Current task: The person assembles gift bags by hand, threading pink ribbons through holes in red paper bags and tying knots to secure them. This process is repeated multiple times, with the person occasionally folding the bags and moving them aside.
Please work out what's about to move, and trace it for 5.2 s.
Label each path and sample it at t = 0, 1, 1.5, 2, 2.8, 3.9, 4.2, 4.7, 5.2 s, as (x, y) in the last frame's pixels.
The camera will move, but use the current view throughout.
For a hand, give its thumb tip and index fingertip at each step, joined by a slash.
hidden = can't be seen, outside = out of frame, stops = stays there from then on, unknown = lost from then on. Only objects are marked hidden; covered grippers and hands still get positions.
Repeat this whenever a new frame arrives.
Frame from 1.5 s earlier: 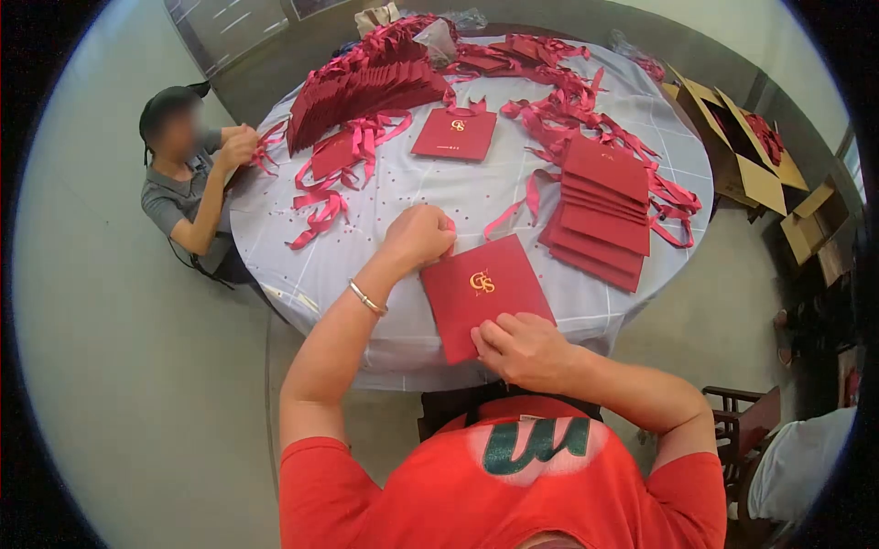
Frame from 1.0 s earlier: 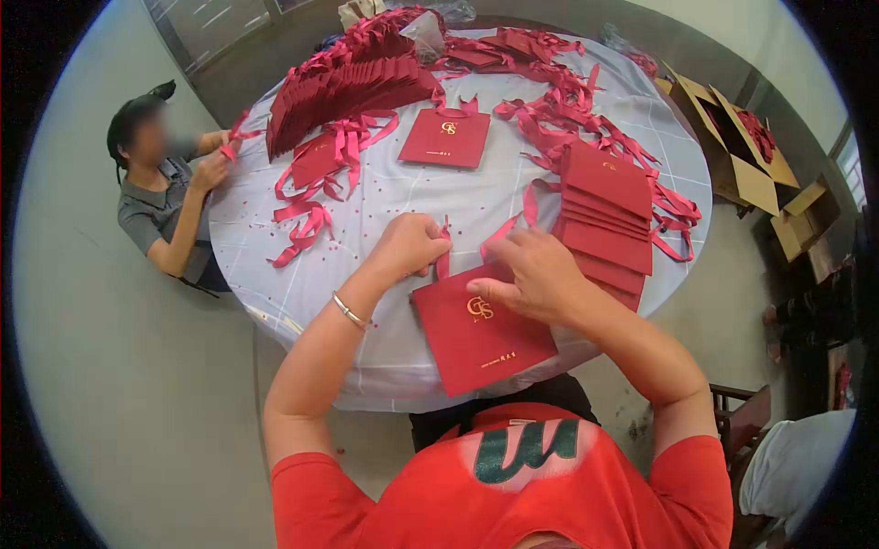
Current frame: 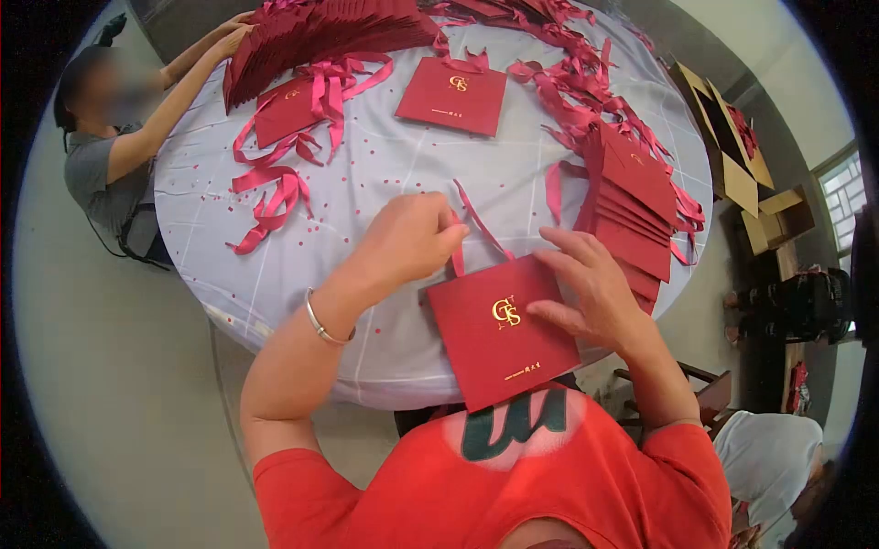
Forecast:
red paper gift bag with gold logo: (504, 329) (497, 175) (509, 267) (512, 270) (510, 264) (476, 247) (464, 255) stops
pink satin ribbon: (461, 247) (473, 106) (488, 193) (497, 202) (512, 212) (479, 184) (460, 192) (459, 194) (460, 202)
pink satin ribbon: (554, 189) (554, 189) (554, 189) (554, 189) (554, 189) (553, 194) (552, 183) (555, 241) (591, 240)
left hand: (464, 228)/(445, 233) (449, 199)/(473, 164) (464, 199)/(483, 196) (471, 208)/(487, 209) (469, 209)/(481, 201) (432, 178)/(441, 177) (421, 199)/(415, 190) (481, 265)/(484, 232) (489, 316)/(488, 256)
right hand: (535, 310)/(544, 248) (472, 220)/(462, 139) (509, 214)/(511, 190) (513, 219)/(526, 211) (560, 170)/(564, 185) (585, 183)/(582, 176) (566, 211)/(568, 209) (545, 253)/(546, 250) (714, 215)/(676, 200)

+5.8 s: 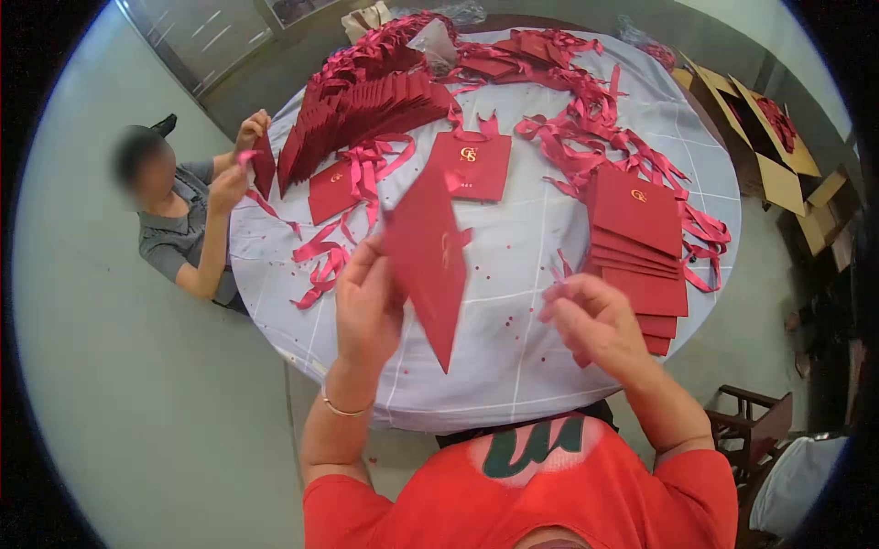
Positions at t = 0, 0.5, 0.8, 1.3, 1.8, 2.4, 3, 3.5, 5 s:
red paper gift bag with gold logo: (430, 261) (473, 328) (483, 339) (485, 351) stops
pink satin ribbon: (460, 206) (471, 263) (482, 256) (482, 265) (490, 270) stops
pink satin ribbon: (562, 291) (555, 324) (562, 328) (552, 327) (517, 299) (514, 299) (505, 313) (515, 308) (551, 276)
left hand: (396, 262)/(399, 233) (414, 337)/(443, 309) (404, 328)/(407, 311) (479, 309)/(481, 293) (482, 316)/(488, 310) (484, 313)/(497, 316) (486, 311)/(501, 314) (484, 312)/(504, 309) (481, 317)/(496, 315)
right hand: (557, 302)/(547, 300) (528, 319)/(527, 299) (539, 329)/(540, 306) (532, 343)/(535, 320) (524, 311)/(522, 297) (523, 309)/(521, 302) (517, 330)/(513, 317) (527, 322)/(523, 309) (501, 326)/(509, 318)

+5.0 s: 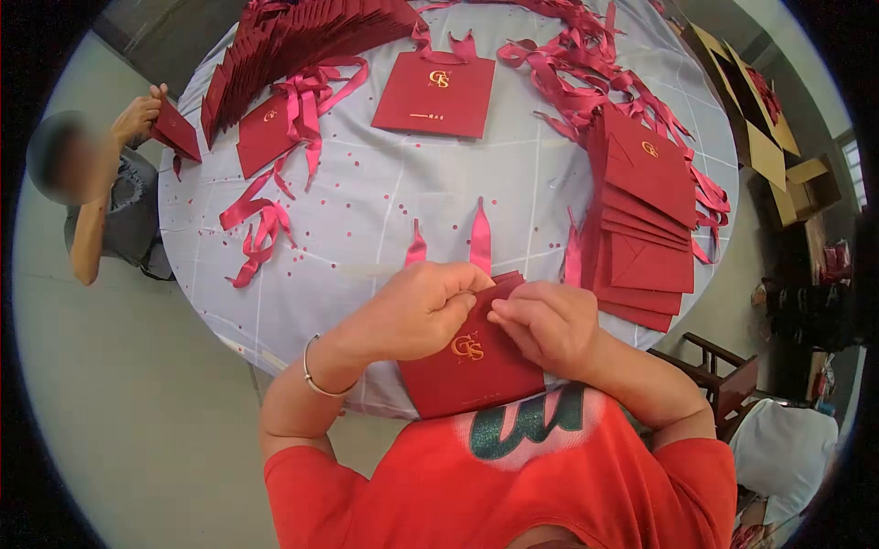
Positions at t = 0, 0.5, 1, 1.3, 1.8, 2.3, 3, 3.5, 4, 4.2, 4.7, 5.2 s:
red paper gift bag with gold logo: (471, 350) (471, 351) (471, 353) (474, 354) (475, 357) (477, 361) (480, 367) (479, 367) (474, 361) (469, 356) stops
pink satin ribbon: (571, 258) (576, 255) (543, 328) (549, 330) (502, 287) (502, 292) (496, 295) (496, 292) (521, 294) (517, 311) (501, 312) (574, 267)
left hand: (467, 300)/(486, 295) (464, 296)/(478, 288) (474, 313)/(482, 307) (477, 313)/(489, 304) (479, 327)/(491, 317) (482, 326)/(493, 318) (490, 335)/(480, 331) (483, 334)/(488, 322) (489, 324)/(480, 322) (484, 314)/(483, 316) (473, 307)/(482, 309) (469, 305)/(478, 307)
right hand: (495, 314)/(510, 307) (492, 298)/(508, 295) (512, 277)/(513, 281) (516, 273)/(514, 274) (501, 283)/(501, 277) (502, 292)/(504, 282) (497, 297)/(500, 285) (495, 291)/(500, 281) (523, 297)/(534, 288) (523, 315)/(532, 303) (505, 315)/(515, 306) (495, 316)/(510, 314)

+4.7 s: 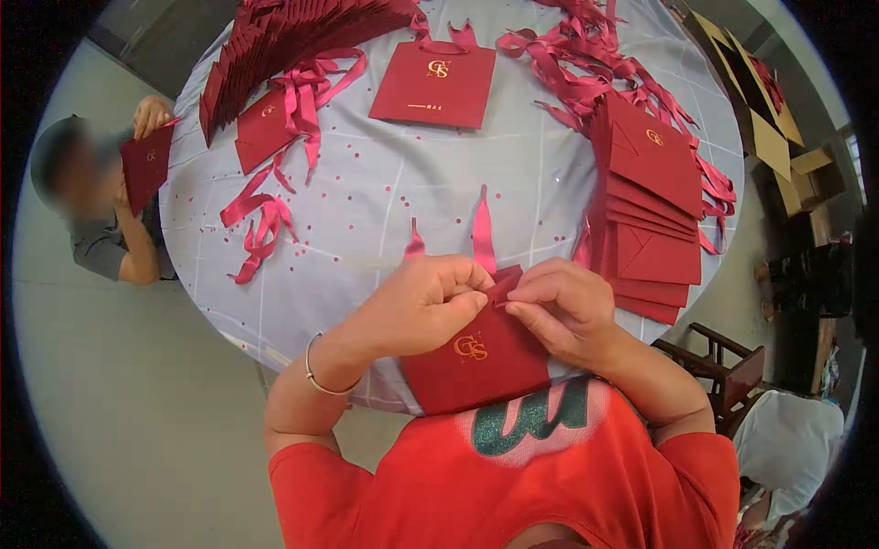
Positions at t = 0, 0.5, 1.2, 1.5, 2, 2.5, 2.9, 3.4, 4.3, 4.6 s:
pink satin ribbon: (483, 235) (482, 235) (480, 235) (411, 261) (403, 255) (402, 245) (403, 243) (400, 237) (387, 245) (467, 230)
pink satin ribbon: (505, 303) (580, 257) (545, 335) (551, 334) (548, 340) (524, 318) (526, 316) (550, 313) (472, 256) (480, 278)
left hand: (477, 299)/(486, 301) (473, 297)/(482, 299) (480, 306)/(482, 291) (491, 317)/(488, 299) (482, 313)/(473, 293) (482, 302)/(472, 282) (483, 295)/(472, 276) (472, 281)/(465, 269) (468, 283)/(468, 263) (435, 292)/(435, 279)
right hand: (510, 307)/(520, 297) (500, 307)/(514, 306) (495, 308)/(503, 289) (487, 285)/(472, 274) (476, 253)/(474, 233) (477, 181)/(488, 170) (513, 228)/(518, 203) (582, 363)/(565, 324) (488, 284)/(485, 269) (499, 283)/(502, 272)

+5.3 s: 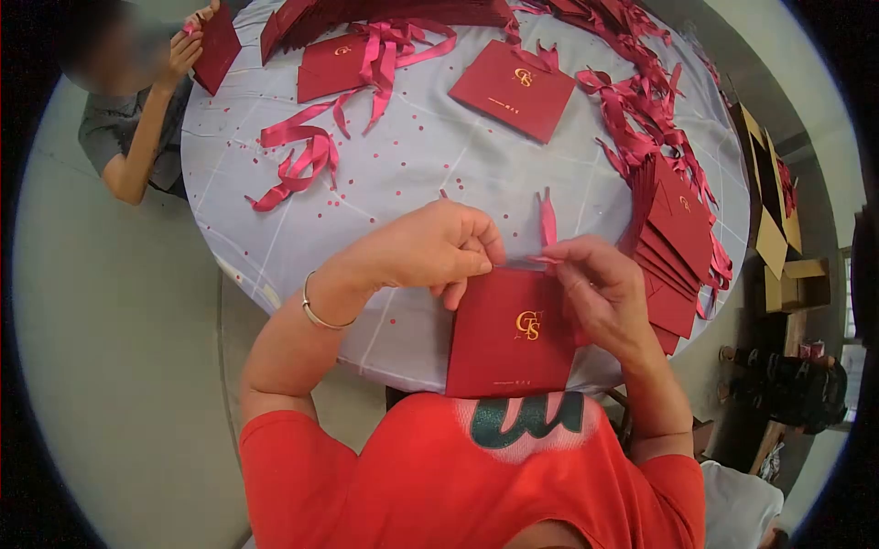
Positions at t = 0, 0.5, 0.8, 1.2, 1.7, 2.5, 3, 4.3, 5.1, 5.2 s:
red paper gift bag with gold logo: (514, 334) (507, 341) (509, 346) (508, 350) (514, 343) (514, 340) (514, 345) (514, 353) (513, 350) (507, 348)
pink satin ribbon: (545, 224) (537, 223) (533, 226) (524, 231) (532, 225) (537, 226) (536, 229) (437, 222) (444, 229) (445, 230)
pink satin ribbon: (549, 259) (516, 278) (519, 283) (522, 282) (530, 274) (533, 293) (515, 299) (532, 235) (548, 338) (546, 335)
left hand: (485, 268)/(491, 267) (479, 282)/(488, 287) (486, 292)/(495, 300) (484, 309)/(494, 311) (493, 305)/(502, 303) (503, 278)/(491, 293) (506, 280)/(499, 293) (490, 287)/(495, 294) (507, 306)/(502, 280) (499, 306)/(496, 283)
right hand: (553, 270)/(552, 257) (524, 282)/(525, 275) (524, 285)/(522, 278) (530, 280)/(530, 278) (544, 277)/(538, 268) (545, 303)/(546, 289) (525, 310)/(530, 300) (507, 298)/(516, 286) (509, 287)/(482, 264) (512, 286)/(489, 264)

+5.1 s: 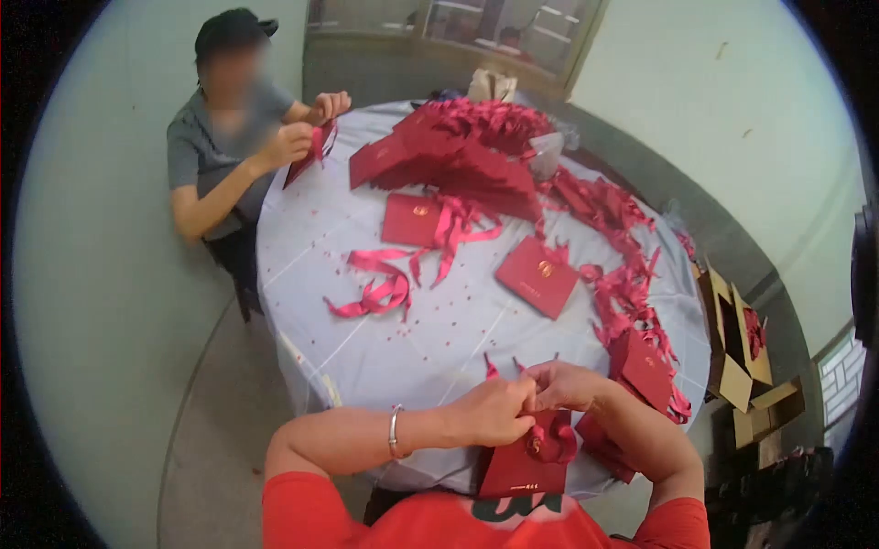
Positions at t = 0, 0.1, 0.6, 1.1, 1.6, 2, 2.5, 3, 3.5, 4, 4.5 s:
red paper gift bag with gold logo: (527, 453) (523, 452) (542, 448) (542, 443) (538, 446) (542, 443) (540, 444) (529, 307) (540, 280) (550, 279) (554, 277)
pink satin ribbon: (490, 368) (490, 368) (509, 372) (516, 380) (529, 374) (534, 372) (533, 370) (501, 253) (555, 243) (564, 242) (572, 243)
pink satin ribbon: (554, 443) (552, 442) (549, 418) (547, 411) (545, 415) (547, 409) (543, 406) (519, 268) (557, 253) (563, 253) (566, 253)
left hand: (529, 420)/(527, 403) (524, 419)/(523, 405) (532, 420)/(530, 413) (522, 369)/(508, 373) (535, 398)/(529, 402) (535, 396)/(540, 396) (535, 408)/(542, 396) (499, 269)/(503, 251) (537, 247)/(515, 218) (530, 307)/(548, 277) (531, 313)/(550, 292)
right hand: (528, 411)/(509, 396) (529, 411)/(513, 396) (540, 331)/(548, 323) (586, 400)/(589, 389) (573, 424)/(577, 406) (574, 414)/(579, 400) (545, 416)/(555, 399) (589, 394)/(607, 370) (569, 411)/(586, 387) (556, 415)/(569, 399) (651, 395)/(673, 365)

